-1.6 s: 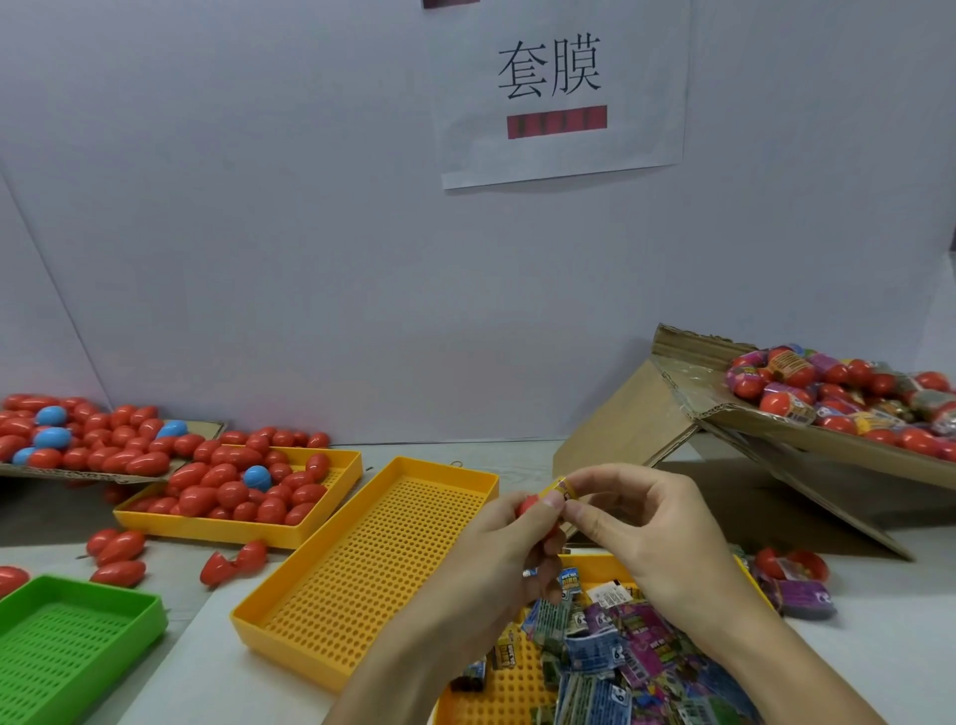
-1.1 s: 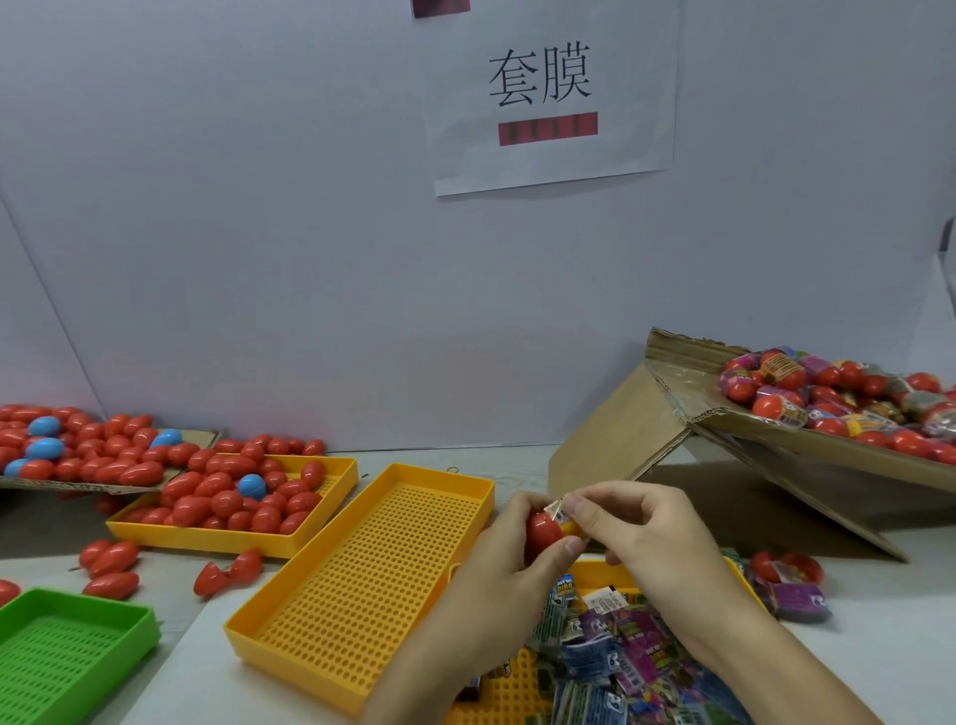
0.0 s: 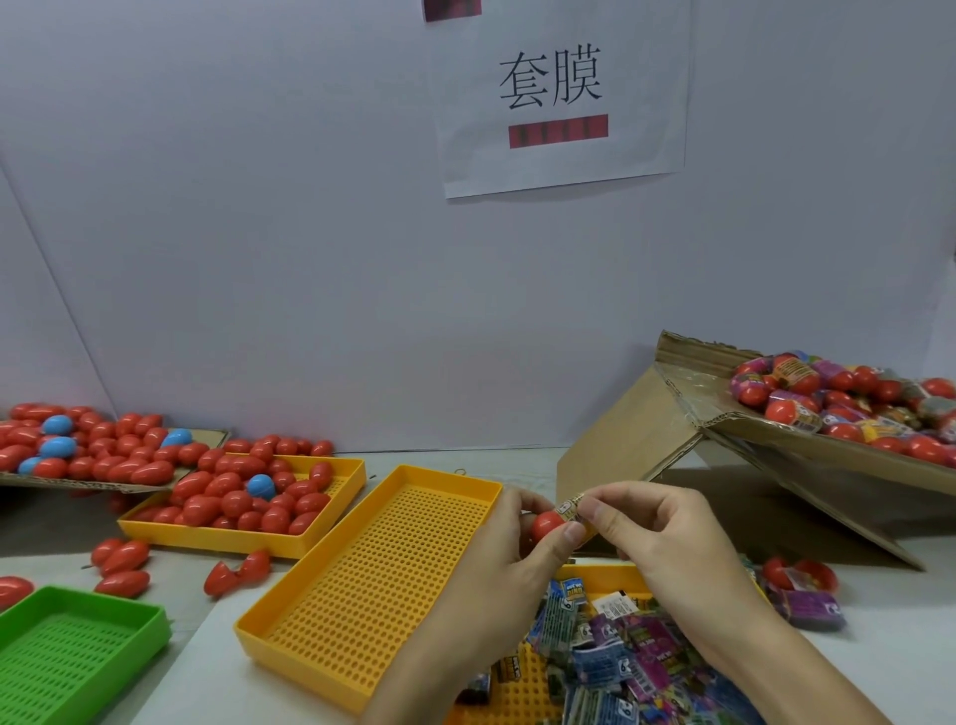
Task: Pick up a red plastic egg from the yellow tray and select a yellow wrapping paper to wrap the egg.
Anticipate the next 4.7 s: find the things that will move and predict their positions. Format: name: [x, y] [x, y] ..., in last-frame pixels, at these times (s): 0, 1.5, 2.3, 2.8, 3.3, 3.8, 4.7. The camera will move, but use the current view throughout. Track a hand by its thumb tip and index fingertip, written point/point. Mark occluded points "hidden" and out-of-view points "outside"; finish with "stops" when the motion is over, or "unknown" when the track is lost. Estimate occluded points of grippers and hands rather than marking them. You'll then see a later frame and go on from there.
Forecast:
red plastic egg: [550, 528] [560, 518] [539, 528] [542, 522] [558, 517] [565, 508] [557, 513]
yellow wrapper sleeve: [572, 511] [566, 504] [545, 515] [543, 507] [559, 506] [565, 501] [557, 507]
left hand: [589, 524]/[566, 517] [556, 487]/[572, 516] [574, 512]/[567, 544] [563, 495]/[573, 532] [553, 482]/[605, 530] [546, 484]/[603, 500] [553, 478]/[596, 514]
right hand: [580, 502]/[570, 503] [534, 549]/[558, 467] [537, 557]/[546, 462] [531, 549]/[548, 457] [547, 538]/[548, 467] [562, 532]/[557, 476] [537, 543]/[551, 456]

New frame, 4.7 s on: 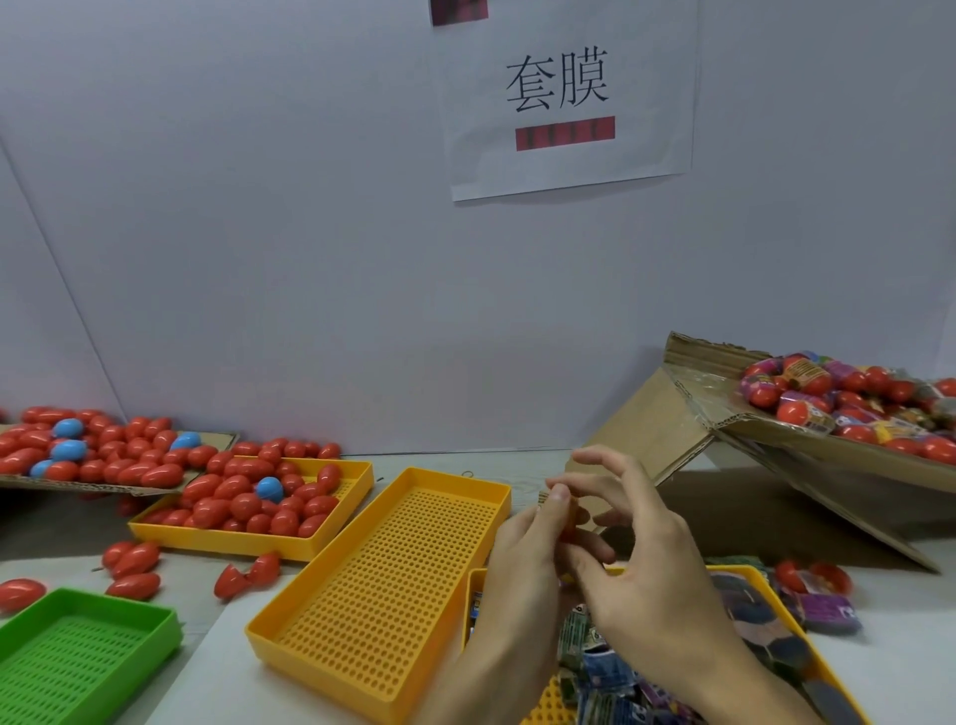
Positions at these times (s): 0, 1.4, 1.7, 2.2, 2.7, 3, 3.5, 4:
red plastic egg: [569, 516] [575, 513] [570, 516] [563, 507] [575, 525] [575, 517] [455, 504] hidden
yellow wrapper sleeve: [569, 510] [578, 512] [572, 516] [563, 502] [576, 518] [575, 509] [452, 499] hidden
left hand: [565, 480]/[608, 517] [577, 484]/[620, 514] [570, 485]/[613, 514] [549, 481]/[606, 498] [566, 485]/[611, 507] [563, 494]/[606, 509] [471, 485]/[457, 498] [643, 372]/[634, 376]
right hand: [549, 545]/[563, 458] [556, 545]/[560, 468] [550, 548]/[562, 476] [544, 544]/[568, 472] [559, 550]/[562, 481] [562, 549]/[571, 472] [565, 526]/[581, 477] [574, 524]/[586, 490]

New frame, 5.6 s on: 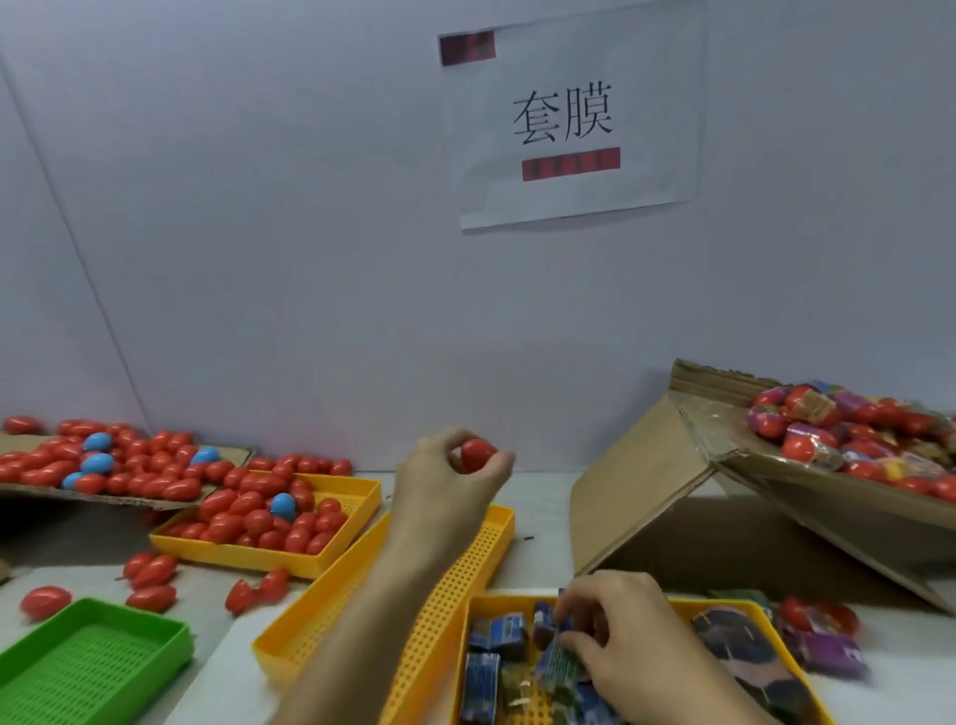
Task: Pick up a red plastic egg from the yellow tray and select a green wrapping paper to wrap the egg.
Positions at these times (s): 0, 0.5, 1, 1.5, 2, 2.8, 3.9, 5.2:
red plastic egg: [476, 454] [466, 549] [502, 567] [508, 573] [526, 599] [508, 572] [514, 558] [513, 573]
green wrapper sleeve: [559, 661] [562, 663] [568, 643] [575, 613] [583, 602] [583, 560] [602, 554] [573, 570]
left hand: [512, 447]/[502, 462] [490, 534]/[499, 543] [531, 555]/[532, 559] [534, 562]/[548, 557] [590, 593]/[576, 607] [573, 560]/[562, 573] [527, 547]/[537, 528] [558, 549]/[565, 582]
right hand: [546, 629]/[542, 629] [565, 619]/[568, 627] [555, 614]/[566, 629] [568, 584]/[557, 590] [576, 572]/[576, 587] [571, 569]/[577, 506] [599, 548]/[587, 517] [580, 539]/[565, 556]

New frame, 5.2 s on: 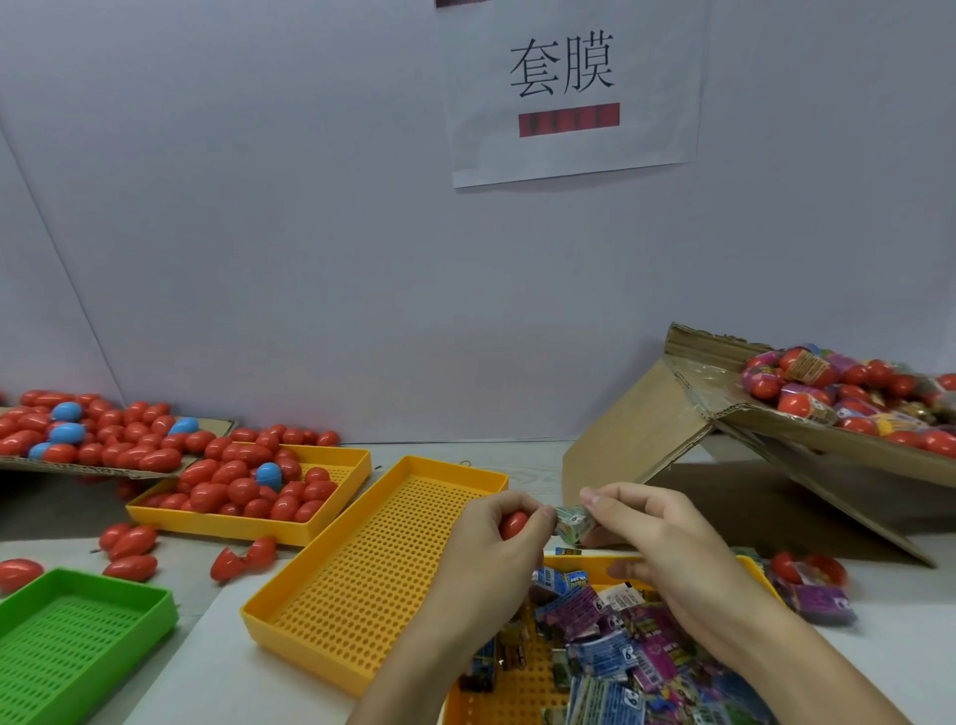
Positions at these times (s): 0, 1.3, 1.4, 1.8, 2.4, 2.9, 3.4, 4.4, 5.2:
red plastic egg: [515, 525] [514, 522] [506, 515] [514, 518] [520, 524] [517, 524] [550, 511] stops
green wrapper sleeve: [574, 523] [573, 519] [569, 504] [563, 507] [569, 512] [563, 526] [594, 488] [574, 489] [570, 493]
left hand: [558, 504]/[565, 536] [572, 512]/[559, 501] [564, 497]/[555, 496] [548, 488]/[557, 512] [557, 500]/[558, 517] [552, 500]/[553, 515] [574, 521]/[555, 485] [542, 487]/[548, 487] [587, 508]/[578, 481]
right hand: [582, 491]/[565, 511] [583, 498]/[558, 514] [578, 500]/[558, 510] [571, 506]/[547, 509] [586, 499]/[562, 504] [569, 510]/[555, 518] [605, 477]/[594, 478] [582, 496]/[576, 475] [584, 494]/[572, 481]

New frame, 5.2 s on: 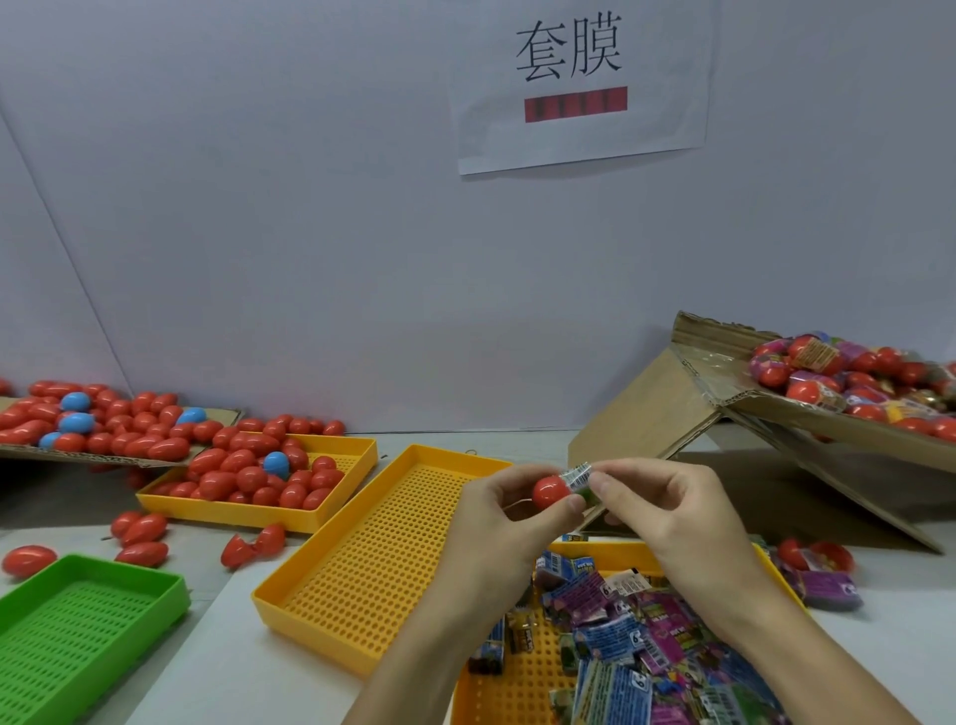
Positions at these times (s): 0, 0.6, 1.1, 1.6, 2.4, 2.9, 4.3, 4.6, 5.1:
red plastic egg: [553, 493] [565, 507] [560, 508] [552, 490] [572, 493] [564, 495] [566, 486] [570, 483] [567, 491]
green wrapper sleeve: [578, 480] [586, 498] [578, 499] [571, 475] [574, 477] [570, 481] [564, 478] [570, 487] [555, 489]
left hand: [595, 494]/[587, 467] [617, 520]/[610, 495] [601, 515]/[585, 471] [577, 484]/[570, 468] [572, 473]/[583, 479] [551, 462]/[567, 470] [583, 477]/[575, 512] [561, 460]/[595, 475] [583, 475]/[606, 511]
right hand: [592, 480]/[580, 468] [593, 482]/[580, 476] [583, 483]/[575, 481] [543, 519]/[563, 458] [549, 516]/[563, 457] [543, 517]/[556, 461] [558, 516]/[566, 460] [553, 515]/[552, 446] [548, 519]/[540, 462]

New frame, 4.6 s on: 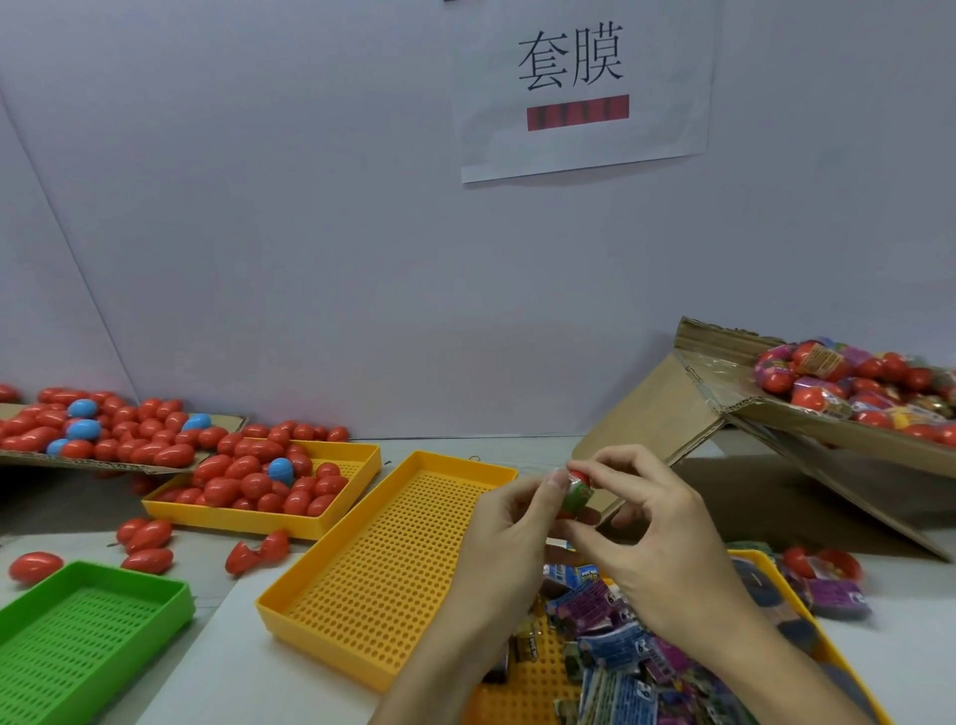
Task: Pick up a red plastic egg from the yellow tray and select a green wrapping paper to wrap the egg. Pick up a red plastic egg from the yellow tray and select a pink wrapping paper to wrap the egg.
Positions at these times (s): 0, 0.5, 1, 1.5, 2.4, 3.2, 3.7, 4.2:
red plastic egg: [574, 490] [571, 498] [569, 508] [564, 511] [569, 498] hidden hidden hidden
left hand: [565, 467]/[599, 482] [587, 483]/[610, 519] [590, 483]/[612, 534] [565, 475]/[593, 503] [563, 487]/[586, 492] unknown
right hand: [557, 523]/[555, 453] [552, 527]/[544, 470] [543, 531]/[524, 487] [535, 540]/[534, 479] [548, 522]/[554, 453] unknown

